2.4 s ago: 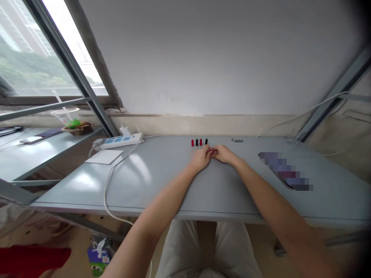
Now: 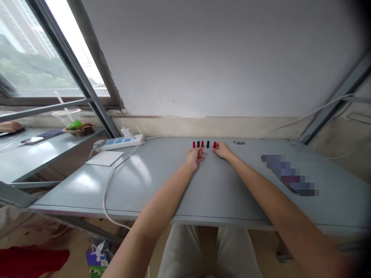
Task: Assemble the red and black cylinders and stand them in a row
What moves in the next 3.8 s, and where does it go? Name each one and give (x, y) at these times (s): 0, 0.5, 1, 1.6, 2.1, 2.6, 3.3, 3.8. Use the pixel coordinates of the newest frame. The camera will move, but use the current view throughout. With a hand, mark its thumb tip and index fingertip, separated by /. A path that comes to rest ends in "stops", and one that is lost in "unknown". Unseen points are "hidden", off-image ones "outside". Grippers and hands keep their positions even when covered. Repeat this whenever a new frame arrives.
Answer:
left hand: (201, 149)/(203, 148) (202, 149)/(204, 149) (214, 159)/(214, 163) (214, 160)/(214, 163) (214, 160)/(214, 163) (214, 160)/(214, 163) (211, 158)/(211, 161) (208, 158)/(208, 159)

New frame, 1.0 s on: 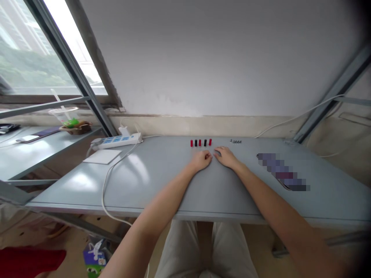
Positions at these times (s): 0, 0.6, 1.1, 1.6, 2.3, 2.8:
right hand: (214, 154)/(213, 150) (214, 154)/(213, 150) (214, 154)/(213, 150) (214, 154)/(213, 150) (212, 152)/(214, 149) (208, 147)/(210, 147)

